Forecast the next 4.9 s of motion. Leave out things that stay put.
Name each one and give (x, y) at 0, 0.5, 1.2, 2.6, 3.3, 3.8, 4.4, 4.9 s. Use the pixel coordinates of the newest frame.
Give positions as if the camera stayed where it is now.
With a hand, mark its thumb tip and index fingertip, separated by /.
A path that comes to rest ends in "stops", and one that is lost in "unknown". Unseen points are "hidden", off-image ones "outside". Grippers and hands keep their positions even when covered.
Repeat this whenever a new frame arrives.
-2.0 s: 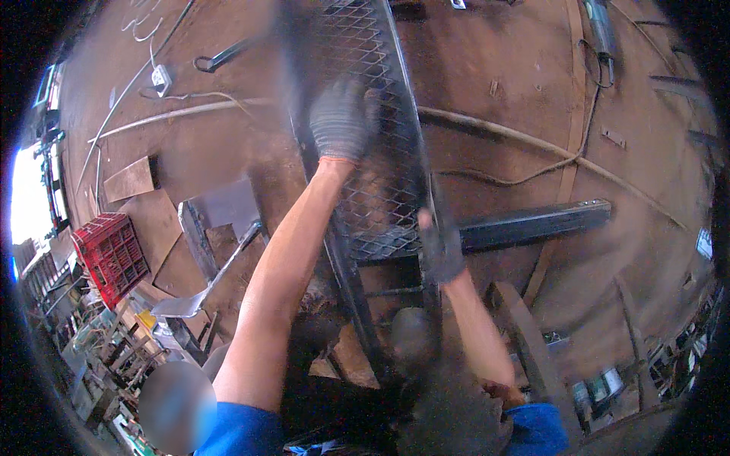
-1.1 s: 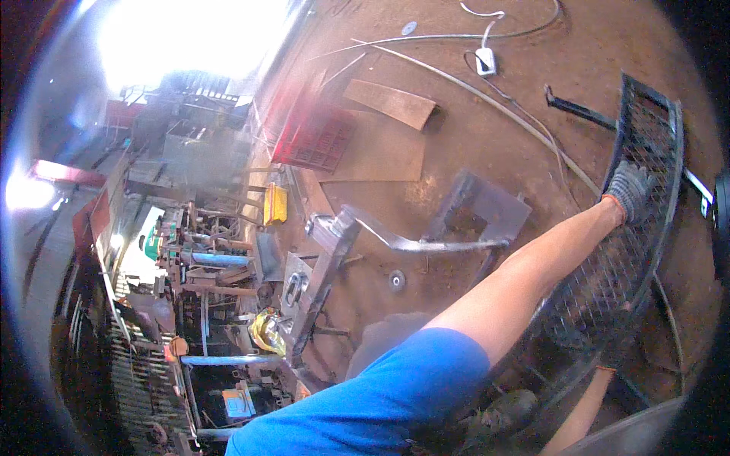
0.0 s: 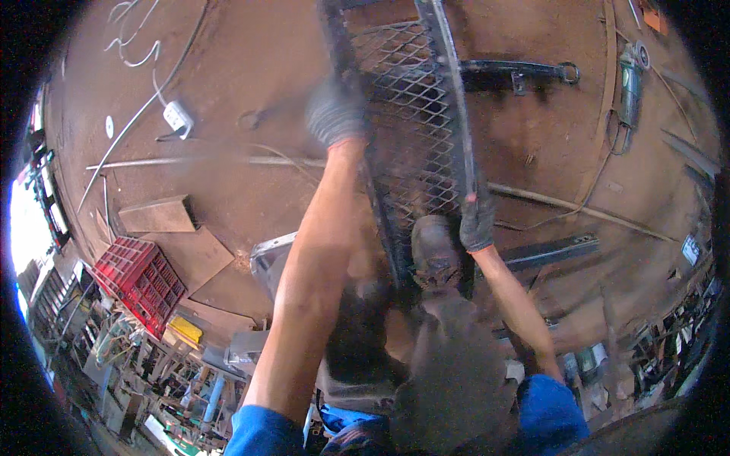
gray sandpaper sheet: (474, 185) (461, 147) (467, 121) (522, 109) (465, 77) (461, 83) (514, 80) (472, 72)
left hand: (349, 73)/(338, 88) (338, 82)/(327, 92) (337, 82)/(328, 92) (333, 85)/(324, 94) (344, 77)/(334, 87) (343, 77)/(328, 86) (361, 72)/(339, 75) (368, 72)/(346, 76)
right hand: (465, 196)/(470, 173) (452, 158)/(456, 133) (454, 130)/(461, 91) (516, 126)/(514, 93) (464, 96)/(453, 65) (466, 100)/(453, 67) (505, 94)/(514, 77) (464, 72)/(492, 69)

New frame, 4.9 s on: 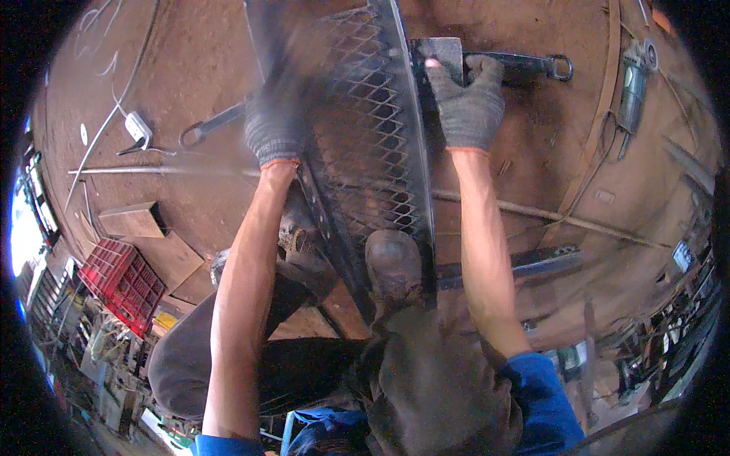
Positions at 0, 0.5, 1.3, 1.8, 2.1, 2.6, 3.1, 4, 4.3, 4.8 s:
gray sandpaper sheet: (439, 66) (446, 60) (451, 50) (447, 48) (448, 48) (449, 51) (447, 64) (414, 115) (429, 134) (441, 126)
left hand: (304, 76)/(288, 79) (295, 77)/(280, 82) (295, 76)/(279, 85) (299, 79)/(284, 89) (295, 76)/(283, 86) (297, 78)/(282, 90) (292, 74)/(278, 87) (281, 85)/(270, 96) (277, 84)/(271, 94) (265, 89)/(268, 91)
right hand: (428, 66)/(465, 61) (420, 54)/(456, 51) (422, 53)/(441, 53) (419, 50)/(437, 48) (418, 52)/(439, 50) (419, 51)/(435, 48) (410, 51)/(435, 48) (428, 84)/(416, 89) (445, 101)/(433, 102) (434, 113)/(454, 96)

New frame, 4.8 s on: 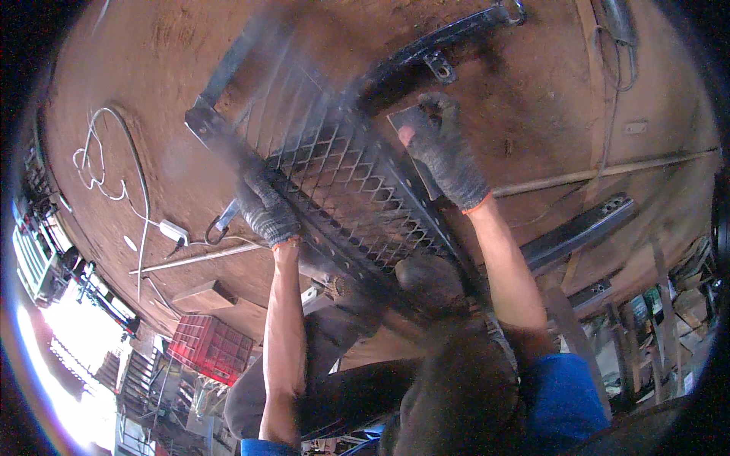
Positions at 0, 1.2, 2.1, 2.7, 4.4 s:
gray sandpaper sheet: (415, 142) (380, 122) (439, 52) (535, 5) (561, 28)
left hand: (250, 174)/(258, 169) (253, 177)/(260, 174) (256, 172)/(261, 173) (265, 163)/(262, 162) (266, 154)/(266, 161)
right hand: (401, 134)/(416, 102) (375, 133)/(369, 111) (448, 74)/(434, 46) (536, 9)/outside (572, 54)/(554, 30)

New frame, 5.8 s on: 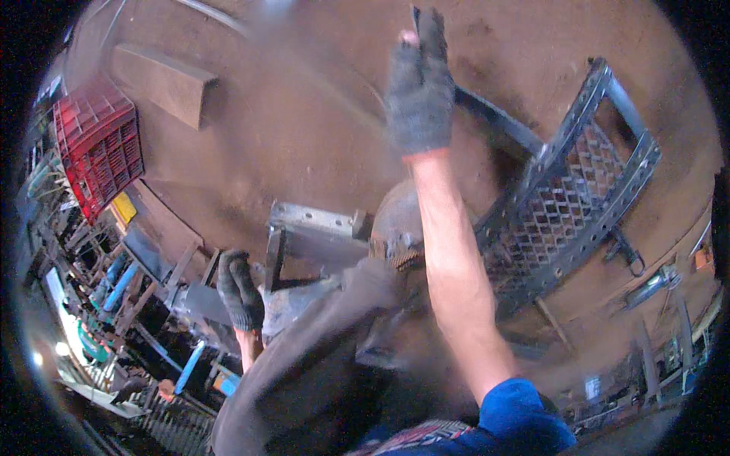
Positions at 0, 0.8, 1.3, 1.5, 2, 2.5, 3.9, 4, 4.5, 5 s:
gray sandpaper sheet: (414, 25) (334, 190) (410, 94) (404, 92) (419, 109) (442, 99) (299, 214) (299, 210) (356, 174) (431, 108)
left hand: (234, 263)/(242, 259) (268, 236)/(263, 230) (272, 244)/(270, 240) (275, 239)/(278, 239) (270, 239)/(282, 235) (273, 240)/(285, 233) (280, 224)/(286, 211) (281, 220)/(283, 204) (292, 221)/(302, 220) (305, 223)/(309, 225)
right hand: (390, 61)/(422, 30) (348, 213)/(358, 162) (393, 128)/(393, 87) (410, 120)/(409, 79) (445, 91)/(410, 75) (478, 84)/(445, 72) (324, 226)/(317, 192) (317, 230)/(318, 191) (373, 202)/(369, 158) (426, 127)/(418, 89)

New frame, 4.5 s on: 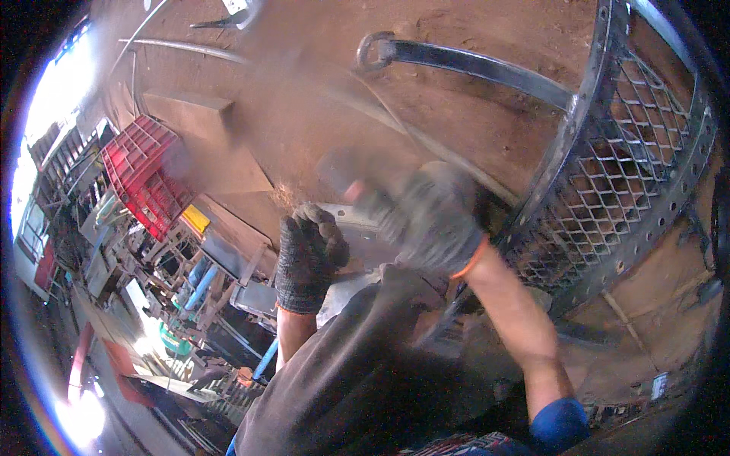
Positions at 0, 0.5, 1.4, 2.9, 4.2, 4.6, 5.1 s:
gray sandpaper sheet: (342, 173) (414, 79) (408, 57) (425, 46) (428, 52) (420, 47) (411, 62)
left hand: (306, 223)/(322, 220) (322, 223)/(331, 223) (326, 230)/(336, 227) (332, 228)/(340, 228) (341, 231)/(346, 231) stops
right hand: (362, 202)/(360, 152) (418, 102)/(387, 62) (420, 32)/(393, 45) (423, 25)/(386, 41) (423, 25)/(385, 42) (430, 24)/(393, 40) (410, 34)/(382, 46)

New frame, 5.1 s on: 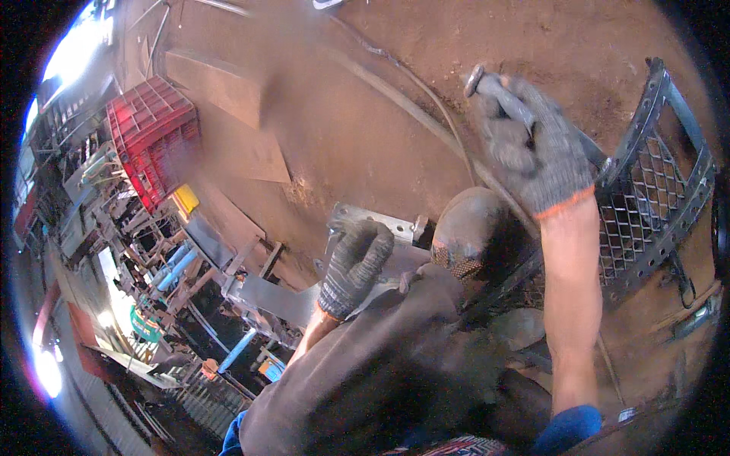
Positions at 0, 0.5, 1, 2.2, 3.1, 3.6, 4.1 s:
gray sandpaper sheet: (504, 99) (507, 111) (501, 121) (486, 113) (513, 108) (506, 108) (513, 116)
right hand: (509, 76)/(485, 77) (509, 86)/(480, 88) (495, 119)/(485, 87) (486, 112)/(480, 93) (513, 79)/(493, 82) (515, 82)/(485, 80) (518, 93)/(494, 96)

